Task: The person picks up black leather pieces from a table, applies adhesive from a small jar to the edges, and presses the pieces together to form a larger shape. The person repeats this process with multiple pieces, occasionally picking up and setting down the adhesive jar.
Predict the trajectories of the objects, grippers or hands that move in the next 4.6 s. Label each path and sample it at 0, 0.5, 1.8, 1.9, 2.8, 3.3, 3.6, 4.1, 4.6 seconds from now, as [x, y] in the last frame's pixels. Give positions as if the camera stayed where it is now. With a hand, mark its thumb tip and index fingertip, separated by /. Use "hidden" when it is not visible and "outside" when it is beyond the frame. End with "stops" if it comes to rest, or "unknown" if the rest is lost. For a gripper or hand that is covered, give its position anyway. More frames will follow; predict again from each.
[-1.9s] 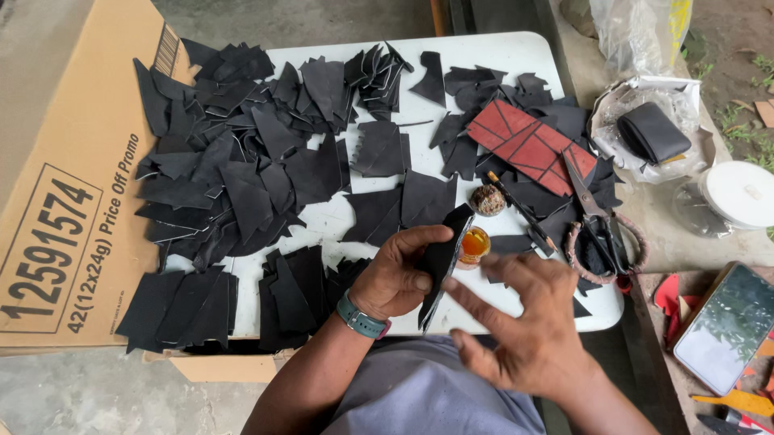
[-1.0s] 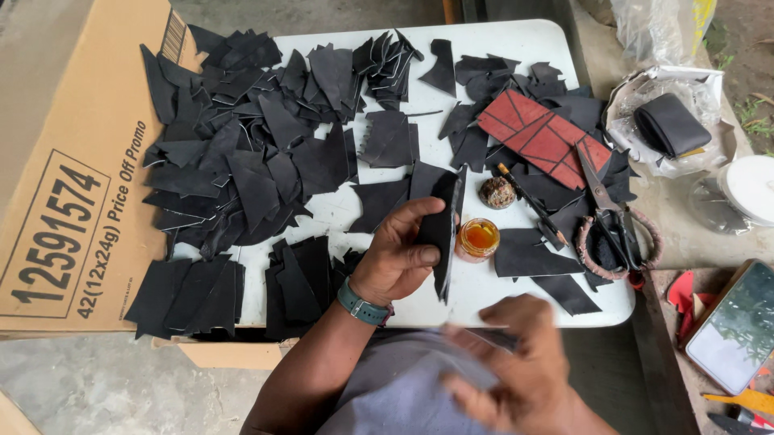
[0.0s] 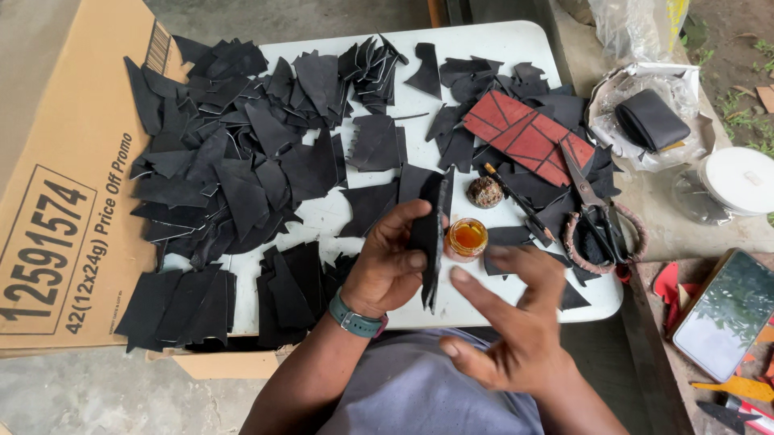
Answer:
bunch of black leather pieces: [432, 242] [442, 274] [218, 259] [207, 275] [202, 298] [228, 301] [238, 305] stops
left hand: [418, 260]/[425, 205] [420, 295]/[445, 241] [217, 268]/[218, 223] [208, 281]/[209, 242] [208, 296]/[214, 264] [229, 299]/[235, 271] [234, 297]/[235, 272] [239, 301]/[231, 282] [238, 301]/[216, 283]
right hand: [447, 342]/[463, 280] [451, 338]/[453, 287] [477, 266]/[508, 215] [446, 267]/[467, 202] [499, 255]/[518, 238] [503, 261]/[521, 243] [499, 268]/[529, 221] [489, 276]/[511, 218] [491, 271]/[512, 212]

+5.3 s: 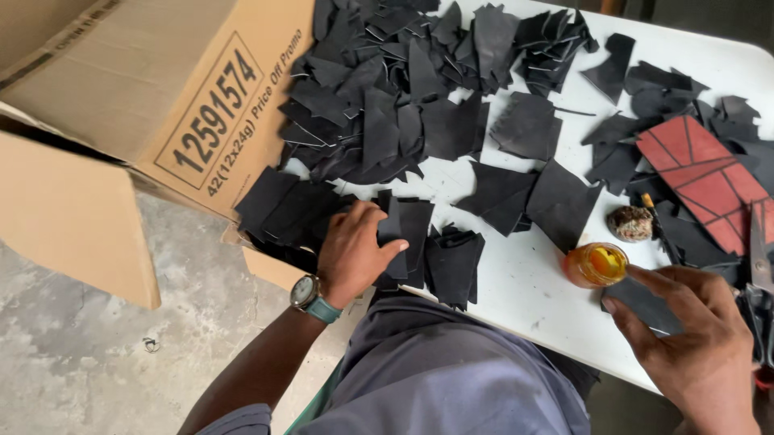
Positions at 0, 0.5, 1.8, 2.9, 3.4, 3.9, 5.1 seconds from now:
narrow black leather piece: [393, 236] [382, 236] [315, 238] stops
bunch of notched black leather pieces: [453, 265] [453, 265] [453, 265] [475, 268] [551, 268] [581, 242] [557, 298]
left hand: [402, 246]/[380, 216] [389, 223]/[377, 208] [457, 279]/[453, 234] [474, 272]/[463, 253] [562, 265]/[561, 236] [575, 239]/[568, 193] [537, 303]/[587, 260]
right hand: [612, 308]/[638, 270] [617, 307]/[644, 269] [601, 322]/[634, 286] [598, 306]/[624, 272] [592, 294]/[660, 236] [595, 260]/[699, 212] [600, 333]/[682, 299]

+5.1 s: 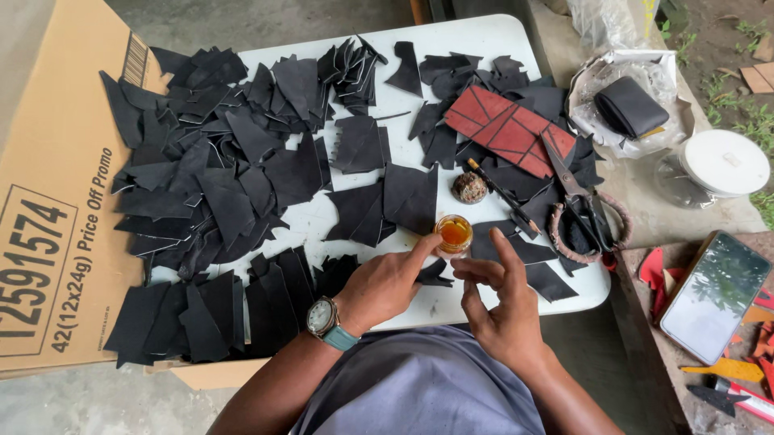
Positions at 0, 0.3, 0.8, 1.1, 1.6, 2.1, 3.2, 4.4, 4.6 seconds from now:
bunch of notched black leather pieces: [432, 273] [436, 281] [419, 261] [413, 271] [417, 259] [409, 240] [405, 236] [410, 281] [412, 254]
left hand: [421, 285]/[435, 233] [417, 280]/[432, 256] [411, 261]/[424, 222] [407, 269]/[421, 225] [411, 259]/[422, 219] [401, 248]/[413, 204] [399, 235]/[405, 197] [403, 282]/[430, 229] [404, 252]/[421, 208]
right hand: [470, 285]/[499, 232] [492, 273]/[530, 222] [487, 312]/[472, 253] [457, 292]/[464, 229] [451, 303]/[450, 246] [468, 260]/[469, 237] [432, 321]/[419, 273] [457, 297]/[457, 232] [427, 338]/[411, 294]

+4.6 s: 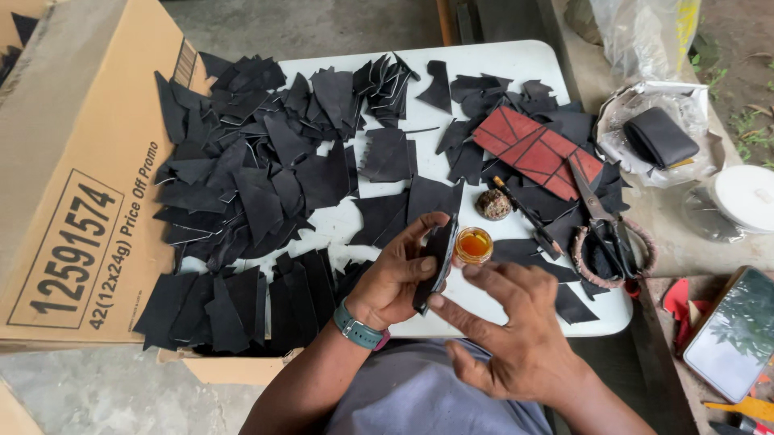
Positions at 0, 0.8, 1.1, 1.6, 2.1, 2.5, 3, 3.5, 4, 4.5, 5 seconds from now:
bunch of notched black leather pieces: [437, 263] [460, 301] [460, 293] [423, 293] [443, 272] [278, 222] [212, 263] [162, 263] [269, 252] [421, 296] [422, 289]
left hand: [430, 261]/[447, 220] [465, 297]/[479, 254] [460, 294]/[470, 257] [425, 290]/[437, 249] [448, 271]/[448, 243] [288, 234]/[270, 209] [221, 267]/[197, 239] [169, 267]/[141, 243] [271, 253]/[256, 224] [429, 303]/[417, 283] [431, 298]/[422, 265]
right hand: [448, 347]/[437, 302] [489, 321]/[489, 280] [504, 291]/[514, 250] [510, 285]/[551, 226] [454, 363]/[448, 325] [528, 298]/[566, 251] [411, 301]/[414, 231] [559, 260]/[572, 242] [573, 252]/[645, 202] [476, 282]/[530, 206] [471, 261]/[513, 193]

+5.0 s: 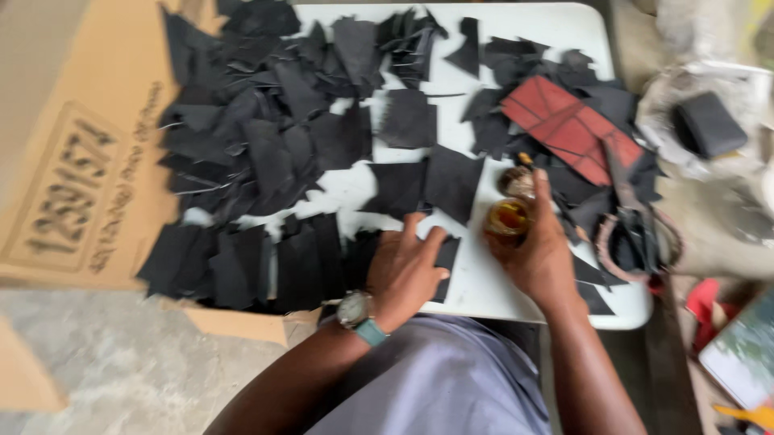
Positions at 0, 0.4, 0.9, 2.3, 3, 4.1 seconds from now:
bunch of triangular black leather pieces: [360, 256] [360, 256] [360, 256] [360, 256] [376, 265] [375, 265]
left hand: [445, 275]/[439, 240] [324, 221]/[324, 215] [310, 276]/[290, 240] [386, 277]/[366, 242] [380, 264]/[371, 237] [371, 264]/[363, 235]
right hand: [492, 241]/[550, 173] [495, 248]/[555, 179] [532, 251]/[601, 168] [483, 276]/[526, 207] [428, 301]/[439, 224] [430, 307]/[440, 223]

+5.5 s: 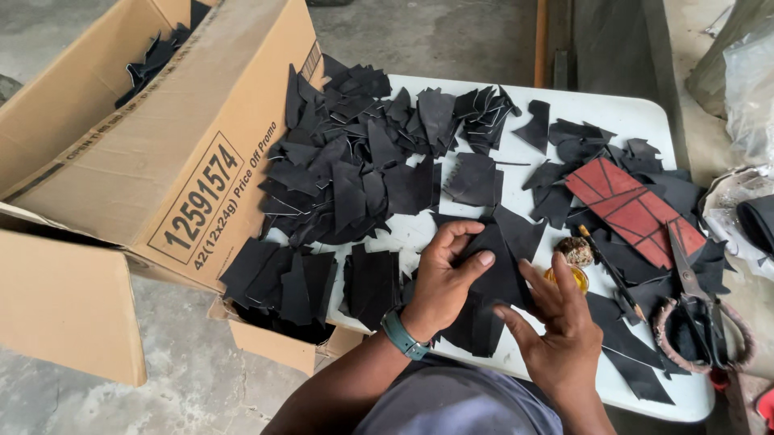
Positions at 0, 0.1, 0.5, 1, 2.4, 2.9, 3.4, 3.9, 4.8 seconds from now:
bunch of triangular black leather pieces: [495, 262] [502, 261] [487, 248] [491, 268] [525, 255] [522, 271] [528, 309] [537, 307] [522, 310]
left hand: [491, 254]/[487, 228] [496, 259]/[491, 227] [490, 259]/[483, 212] [485, 252]/[476, 248] [508, 247]/[496, 226] [523, 274]/[529, 238] [524, 308]/[542, 273] [545, 323]/[550, 292] [518, 305]/[537, 272]
right hand: [500, 309]/[559, 251] [507, 304]/[566, 252] [565, 312]/[608, 261] [541, 306]/[555, 278] [550, 305]/[595, 277] [562, 325]/[629, 266] [606, 291]/[626, 242] [563, 302]/[617, 249] [598, 349]/[598, 293]

